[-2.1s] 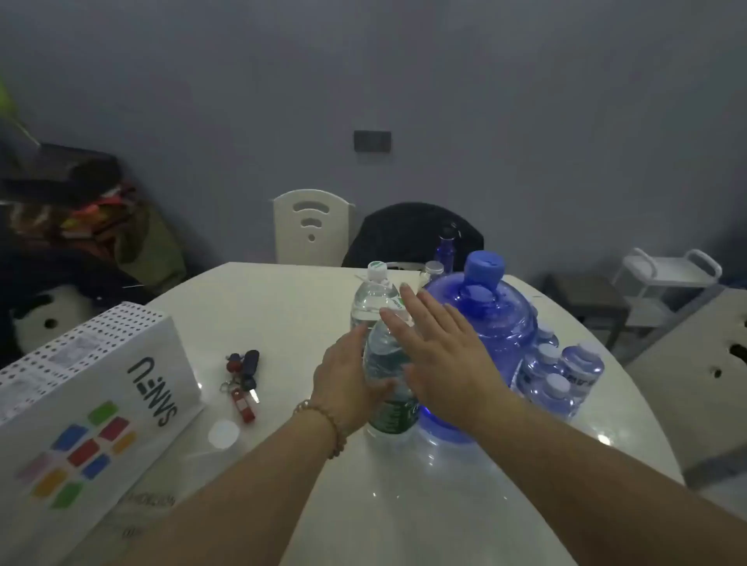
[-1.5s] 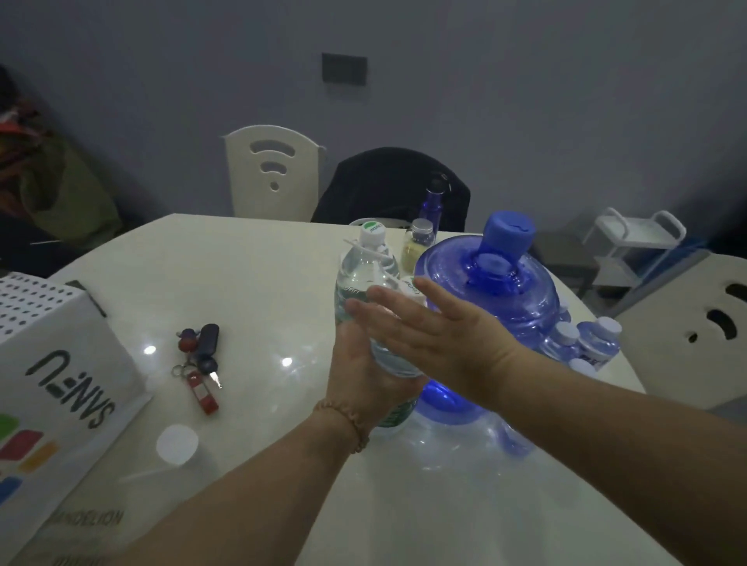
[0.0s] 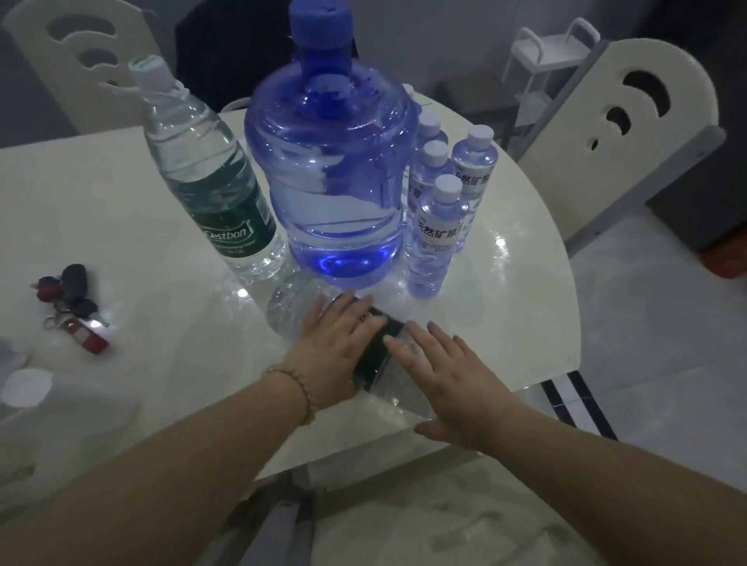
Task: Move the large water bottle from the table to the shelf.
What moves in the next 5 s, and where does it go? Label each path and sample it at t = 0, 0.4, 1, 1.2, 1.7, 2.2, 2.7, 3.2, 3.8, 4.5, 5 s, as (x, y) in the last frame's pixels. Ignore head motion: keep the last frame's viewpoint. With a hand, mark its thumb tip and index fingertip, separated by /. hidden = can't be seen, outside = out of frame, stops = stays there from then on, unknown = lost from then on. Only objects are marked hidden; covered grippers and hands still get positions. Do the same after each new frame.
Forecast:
large clear water bottle with green label: (364, 348) (364, 347) (549, 320) (666, 285) outside outside (647, 83) (609, 63) (564, 76) (550, 87) (552, 86)
left hand: (356, 387)/(380, 315) (343, 360)/(384, 304) (640, 361)/(701, 294) outside outside outside (711, 33)/outside (649, 2)/outside (588, 22)/(612, 11) (565, 34)/(582, 31) (568, 34)/(586, 20)
right hand: (415, 431)/(387, 334) (403, 409)/(367, 334) outside/(722, 321) outside outside outside outside (697, 17)/outside (611, 29)/(612, 0) (584, 47)/(586, 34) (580, 53)/(580, 37)

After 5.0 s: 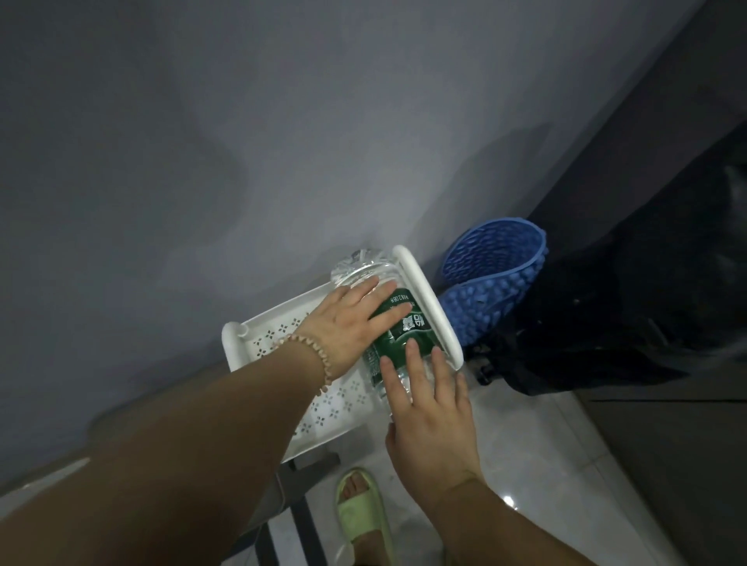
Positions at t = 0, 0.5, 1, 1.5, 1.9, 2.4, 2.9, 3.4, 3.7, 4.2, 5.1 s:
left hand: (365, 328)/(410, 291) (352, 399)/(400, 324) unknown
right hand: (397, 434)/(393, 363) (411, 439)/(408, 366) unknown

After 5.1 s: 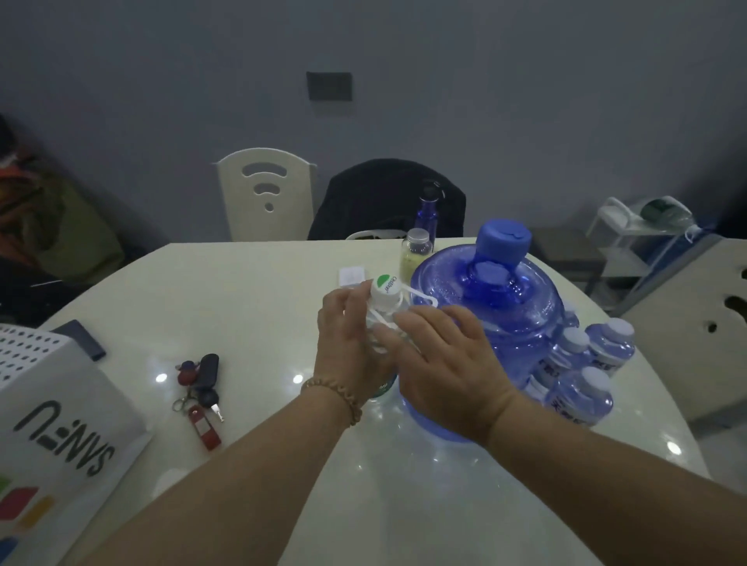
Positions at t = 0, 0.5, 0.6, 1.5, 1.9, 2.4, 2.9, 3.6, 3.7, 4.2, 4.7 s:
large clear water bottle with green label: (383, 338) (390, 426) (395, 432) (454, 497) (441, 502) (442, 510) (594, 565) outside outside outside outside
left hand: (408, 332)/(376, 283) (452, 457)/(438, 401) (453, 497)/(457, 435) outside/(539, 512) (427, 531)/(469, 454) (408, 540)/(452, 468) outside/(597, 516) outside outside outside outside
right hand: (406, 355)/(386, 321) (444, 488)/(429, 423) (466, 528)/(457, 462) outside/(537, 527) outside/(483, 485) outside/(466, 492) outside/(644, 551) outside outside outside outside

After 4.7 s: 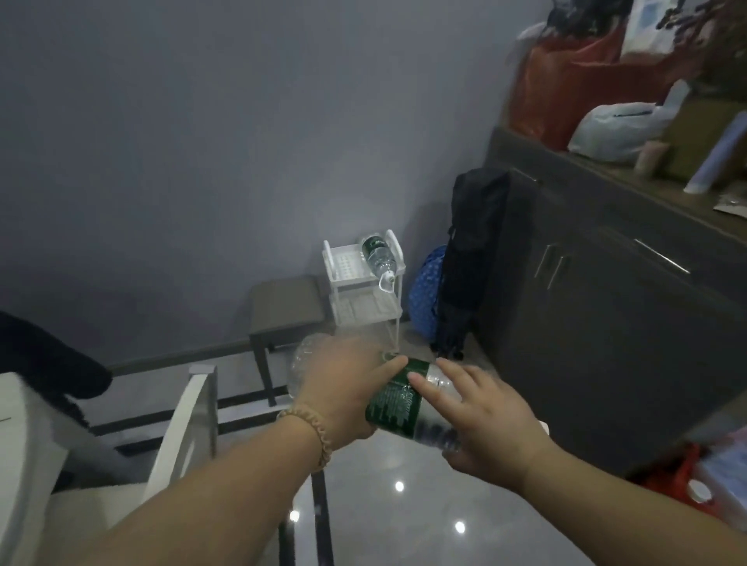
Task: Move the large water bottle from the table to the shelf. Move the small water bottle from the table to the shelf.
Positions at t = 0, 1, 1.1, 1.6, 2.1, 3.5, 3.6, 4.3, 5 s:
large clear water bottle with green label: (397, 399) (356, 288) (356, 286) (354, 287) (349, 288) (346, 269) (346, 269) (346, 269) hidden
left hand: (376, 431)/(399, 359) (351, 262)/(358, 228) (349, 258)/(358, 226) (338, 249)/(362, 234) (334, 251)/(359, 243) (348, 241)/(360, 221) (356, 239)/(362, 217) (306, 238)/(285, 196) unknown
right hand: (456, 475)/(419, 375) (380, 270)/(365, 236) (378, 268)/(366, 239) (347, 263)/(360, 241) (337, 257)/(355, 231) (361, 261)/(363, 238) (372, 254)/(370, 229) (319, 257)/(302, 215) unknown

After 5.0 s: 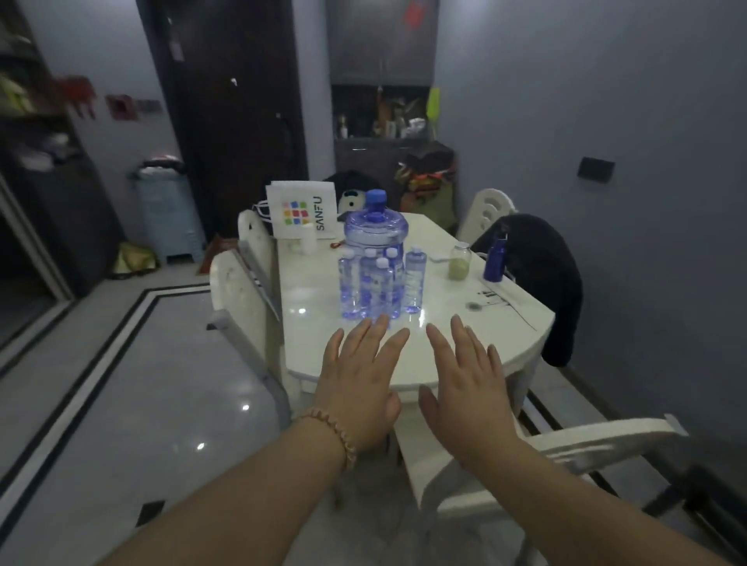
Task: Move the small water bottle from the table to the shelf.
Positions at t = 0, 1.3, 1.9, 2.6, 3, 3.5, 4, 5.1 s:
small bluish water bottle with white cap: (349, 284) (349, 284) (354, 283) (331, 311) (337, 312) (342, 318) (332, 341) outside
small bluish water bottle with white cap: (381, 291) (381, 291) (378, 290) (354, 328) (357, 341) (358, 333) (331, 354) outside
left hand: (400, 380)/(407, 316) (329, 281)/(345, 257) (345, 273)/(360, 250) (297, 302)/(310, 304) (314, 317)/(333, 298) (313, 320)/(337, 305) (294, 336)/(322, 324) outside
right hand: (420, 381)/(431, 318) (336, 302)/(354, 273) (363, 282)/(374, 257) (312, 339)/(326, 321) (309, 352)/(329, 337) (325, 332)/(342, 312) (293, 355)/(317, 330) outside

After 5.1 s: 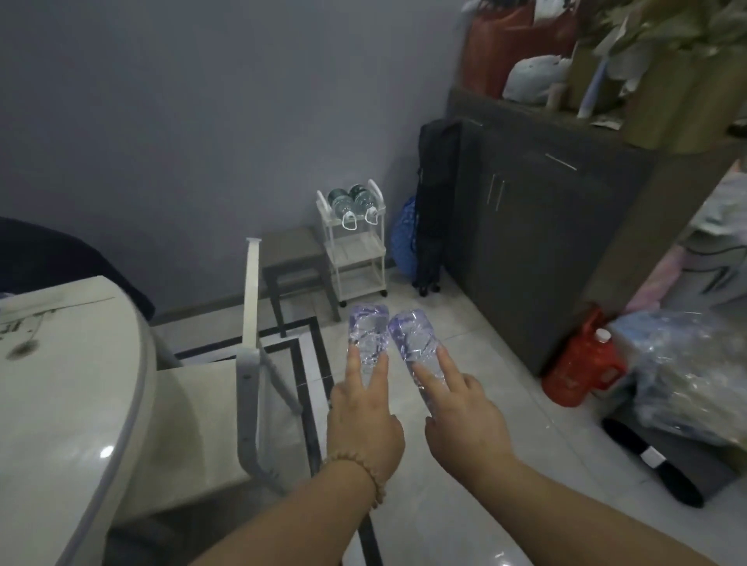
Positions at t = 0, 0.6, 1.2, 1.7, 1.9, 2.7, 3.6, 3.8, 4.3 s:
small bluish water bottle with white cap: (368, 344) (402, 195) (366, 187) (346, 218) (349, 232) (360, 242) stops
small bluish water bottle with white cap: (419, 350) (430, 209) (383, 199) (365, 229) (365, 240) (371, 241) stops
left hand: (392, 409)/(381, 344) (417, 243)/(409, 208) (382, 222)/(369, 200) (360, 247)/(351, 228) (364, 257)/(354, 241) (366, 257)/(361, 244) (368, 260)/(366, 245) (368, 258)/(369, 246) (368, 255)/(365, 240)
right hand: (429, 411)/(414, 351) (435, 245)/(428, 213) (394, 222)/(383, 201) (371, 248)/(364, 232) (370, 257)/(364, 241) (375, 258)/(370, 243) (382, 264)/(372, 249) (381, 260)/(374, 252) (373, 253)/(369, 237)

